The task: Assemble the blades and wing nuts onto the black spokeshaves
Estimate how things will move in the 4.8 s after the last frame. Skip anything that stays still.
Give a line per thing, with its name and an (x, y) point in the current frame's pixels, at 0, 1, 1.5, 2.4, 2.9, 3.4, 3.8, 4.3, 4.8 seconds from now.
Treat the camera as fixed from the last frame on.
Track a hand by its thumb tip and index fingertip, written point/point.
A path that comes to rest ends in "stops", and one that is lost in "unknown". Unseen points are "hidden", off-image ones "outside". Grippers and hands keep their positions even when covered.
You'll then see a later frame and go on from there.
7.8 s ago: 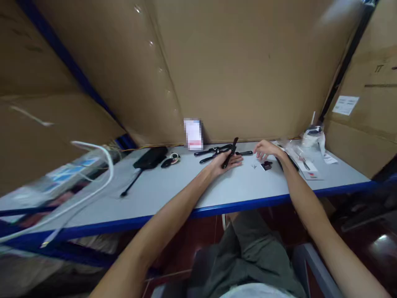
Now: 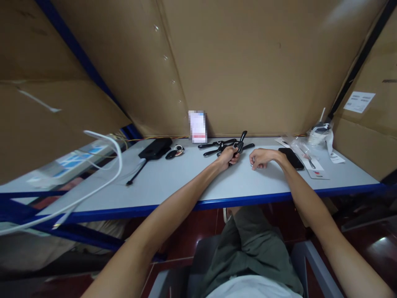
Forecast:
black spokeshave: hidden hidden (244, 149) (244, 143) (240, 141) (243, 143) (243, 140) (242, 153) (238, 153)
right hand: (248, 165)/(248, 165) (242, 146)/(241, 146) (245, 137)/(246, 136) (243, 137)/(244, 136) (241, 138)/(241, 139) (239, 139)/(241, 138) (254, 127)/(252, 132) (251, 142)/(248, 147) (247, 163)/(244, 167)

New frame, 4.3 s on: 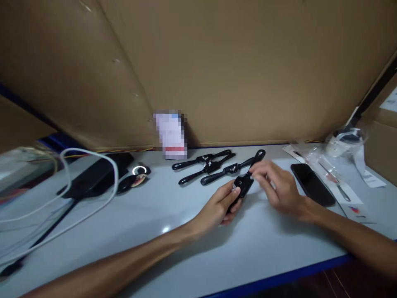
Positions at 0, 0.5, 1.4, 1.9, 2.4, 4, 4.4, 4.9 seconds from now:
black spokeshave: (243, 185) (237, 185) (237, 187) (243, 199) (244, 204) (244, 208) (244, 210) (240, 205)
black blade cap plate: (243, 184) (237, 188) (236, 187) (242, 200) (243, 205) hidden hidden hidden
left hand: (246, 187)/(238, 195) (239, 184)/(233, 202) (240, 185)/(233, 204) (249, 194)/(238, 211) (248, 204)/(245, 208) (242, 214)/(243, 217) (248, 222)/(246, 221) (247, 205)/(243, 214)
right hand: (259, 173)/(255, 180) (252, 204)/(247, 208) (254, 193)/(246, 199) (245, 188)/(244, 198) (242, 190)/(245, 199) unknown

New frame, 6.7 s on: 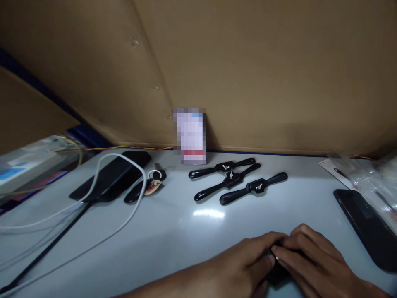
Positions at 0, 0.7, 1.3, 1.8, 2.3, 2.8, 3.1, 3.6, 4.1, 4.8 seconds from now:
black spokeshave: (279, 267) (281, 271) (280, 276) (278, 272) (281, 275) (280, 273) (276, 273) (279, 276) (280, 273) (277, 271)
silver wing nut: hidden (281, 259) (280, 268) (280, 266) (280, 265) (282, 260) (280, 263) (284, 272) (281, 268) (281, 267)
left hand: (281, 256)/(292, 262) (277, 263)/(296, 263) (285, 275)/(306, 288) (282, 272)/(292, 288) (282, 274)/(297, 289) (288, 262)/(298, 290) outside/(302, 289) (286, 259)/(302, 292) (290, 282)/(298, 292) (290, 285)/(295, 288)
right hand: (295, 254)/(273, 253) (283, 258)/(266, 256) (285, 267)/(290, 284) (283, 267)/(287, 277) (286, 262)/(288, 280) (293, 267)/(296, 290) (285, 262)/(285, 269) (289, 271)/(287, 284) (292, 264)/(295, 285) (292, 261)/(280, 274)

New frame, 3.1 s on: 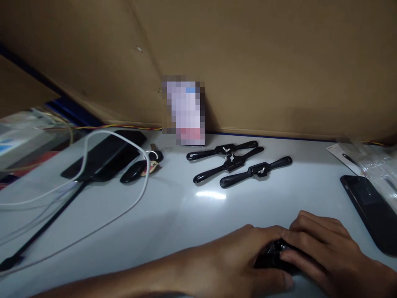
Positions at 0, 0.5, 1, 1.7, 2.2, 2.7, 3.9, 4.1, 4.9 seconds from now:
silver wing nut: (282, 246) (287, 254) (284, 250) (283, 250) (287, 253) (285, 248) (286, 249) (285, 247) (284, 246)
left hand: (294, 281)/(304, 270) (290, 243)/(304, 273) (293, 264)/(299, 272) (293, 267)/(297, 269) (288, 243)/(291, 276) (291, 259)/(295, 269) (288, 251)/(299, 272) (287, 246)/(295, 272) (288, 269)/(300, 265)
right hand: (288, 246)/(287, 251) (293, 255)/(289, 265) (296, 248)/(297, 266) (296, 245)/(283, 256) (294, 255)/(290, 270) (295, 243)/(293, 259) (289, 249)/(282, 250) (288, 246)/(290, 253) (288, 245)/(285, 247)

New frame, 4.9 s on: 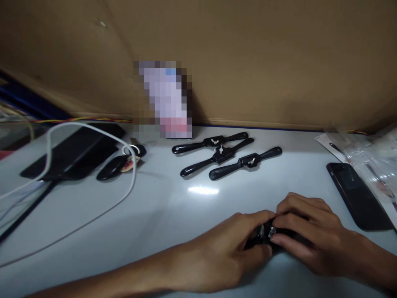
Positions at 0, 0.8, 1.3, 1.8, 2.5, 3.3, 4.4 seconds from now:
black spokeshave: (268, 235) (263, 213) (262, 198) stops
black blade cap plate: (270, 238) (263, 214) (262, 199) (263, 200) stops
silver wing nut: (272, 231) (263, 206) (262, 194) stops
left hand: (275, 251)/(287, 246) (254, 231)/(263, 210) (250, 208)/(259, 189) (255, 204)/(257, 193) (252, 195)/(257, 198) (252, 195)/(257, 197) (254, 197)/(256, 192)
right hand: (275, 230)/(273, 232) (277, 219)/(262, 200) (271, 203)/(264, 188) (270, 205)/(266, 192) (277, 209)/(266, 204) (277, 203)/(269, 192) (280, 201)/(262, 188)

